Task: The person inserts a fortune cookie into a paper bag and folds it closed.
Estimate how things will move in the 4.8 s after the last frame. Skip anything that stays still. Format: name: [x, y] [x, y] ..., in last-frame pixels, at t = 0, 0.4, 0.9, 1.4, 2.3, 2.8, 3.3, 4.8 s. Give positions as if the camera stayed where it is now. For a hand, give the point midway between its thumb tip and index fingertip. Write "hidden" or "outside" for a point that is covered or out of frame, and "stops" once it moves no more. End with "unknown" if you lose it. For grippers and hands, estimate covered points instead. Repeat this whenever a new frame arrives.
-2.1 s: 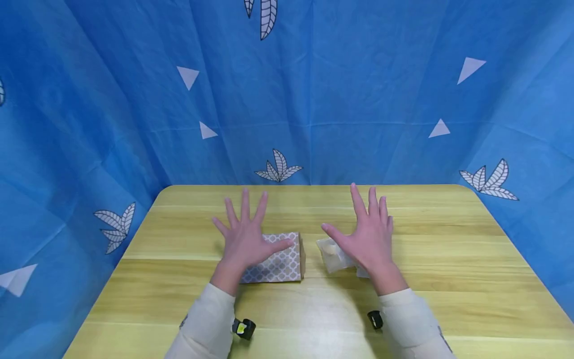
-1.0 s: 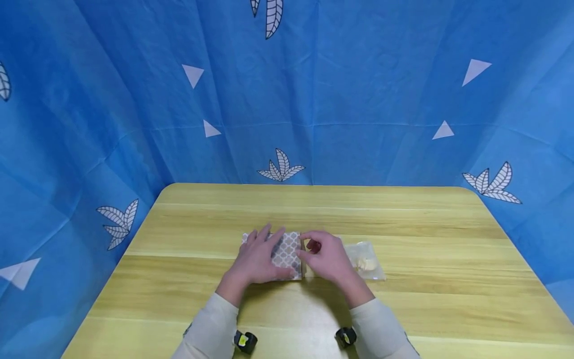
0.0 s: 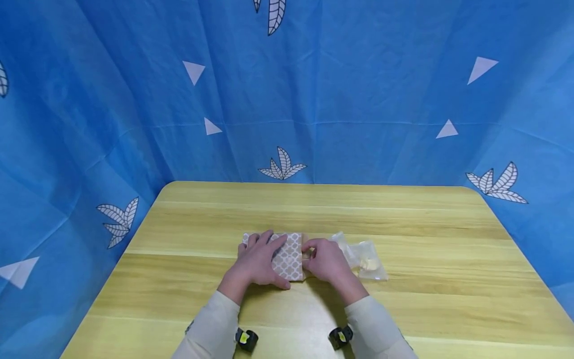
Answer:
right hand: [304, 256] [298, 258] [295, 259] [294, 256] [303, 245] [318, 240] [340, 246] [340, 244]

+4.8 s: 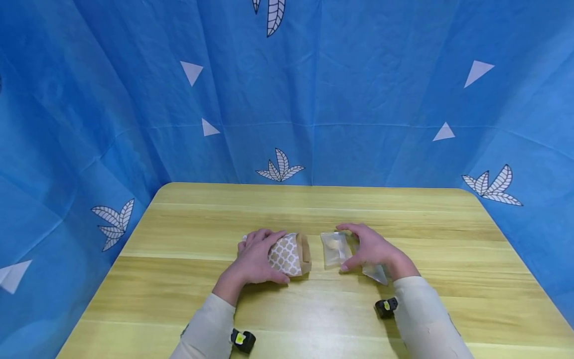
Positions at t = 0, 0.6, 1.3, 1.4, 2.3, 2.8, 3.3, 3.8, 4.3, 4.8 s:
fortune cookie in clear wrapper: [336, 249] [336, 247] [323, 250] [321, 251] [310, 252] [308, 252] [307, 253] [304, 254] hidden hidden
right hand: [339, 246] [338, 247] [327, 250] [325, 250] [312, 253] [312, 245] [317, 250] [311, 255] [302, 255] [298, 259]

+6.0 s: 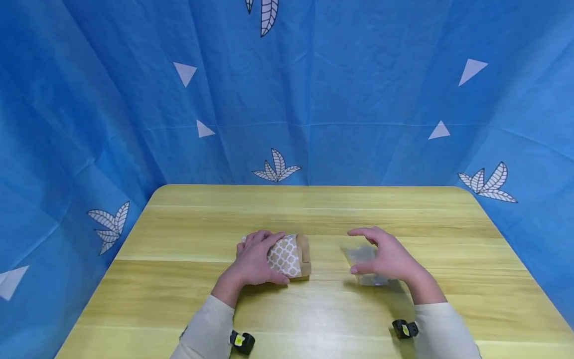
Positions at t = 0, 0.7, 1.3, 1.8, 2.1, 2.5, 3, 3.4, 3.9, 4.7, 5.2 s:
fortune cookie in clear wrapper: [368, 266] [368, 267] [370, 262] [370, 263] [369, 261] [359, 257] [338, 255] [323, 256] [313, 256] [310, 257] [307, 257]
right hand: [349, 250] [364, 261] [369, 257] [370, 262] [369, 261] [359, 256] [340, 254] [325, 255] [317, 256] [315, 252] [319, 261]

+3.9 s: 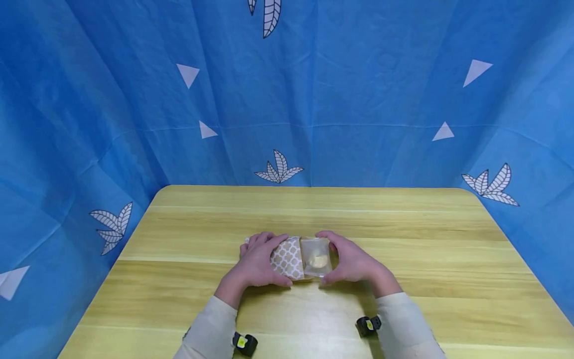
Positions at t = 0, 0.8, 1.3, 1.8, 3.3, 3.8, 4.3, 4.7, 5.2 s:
patterned paper bag: [279, 258] [280, 258] [281, 258] [281, 258] [282, 259] [282, 258] [284, 257] [281, 271] [287, 272]
left hand: [292, 257] [294, 257] [294, 257] [295, 257] [295, 257] [296, 257] [299, 255] [291, 243] [285, 235]
right hand: [319, 257] [317, 254] [321, 263] [315, 256] [308, 266] [306, 264] [305, 259] [315, 246] [314, 238]

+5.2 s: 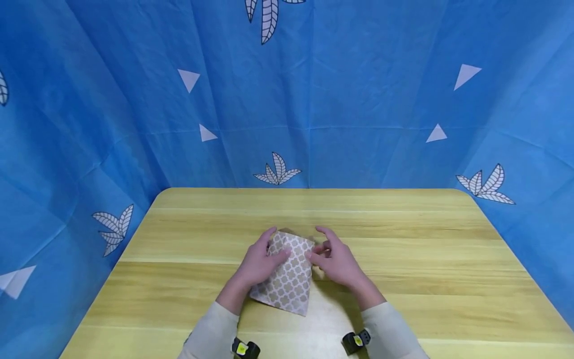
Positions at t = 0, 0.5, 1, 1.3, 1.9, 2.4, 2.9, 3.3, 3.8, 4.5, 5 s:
patterned paper bag: [285, 271] [297, 255] [302, 246] [301, 248] [302, 252] [302, 259] [303, 259] stops
left hand: [283, 235] [291, 231] [298, 237] [299, 240] [299, 238] [297, 234] [299, 237] [298, 236] [295, 244] [301, 241] [302, 242]
right hand: [312, 238] [320, 228] [321, 233] [313, 237] [312, 235] [310, 236] [311, 239] [315, 239] [316, 245] [316, 240] [309, 242]

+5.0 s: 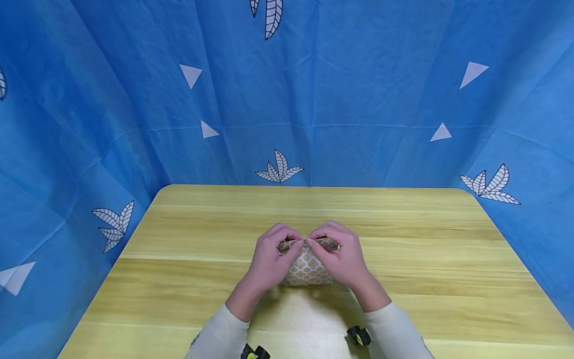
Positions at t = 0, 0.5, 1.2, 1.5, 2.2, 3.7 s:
patterned paper bag: [307, 262] [304, 260] [305, 260] [303, 262] [303, 262] [312, 246]
left hand: [305, 241] [300, 239] [300, 241] [302, 242] [292, 242] [300, 253]
right hand: [311, 241] [332, 241] [320, 240] [314, 243] [316, 243] [336, 236]

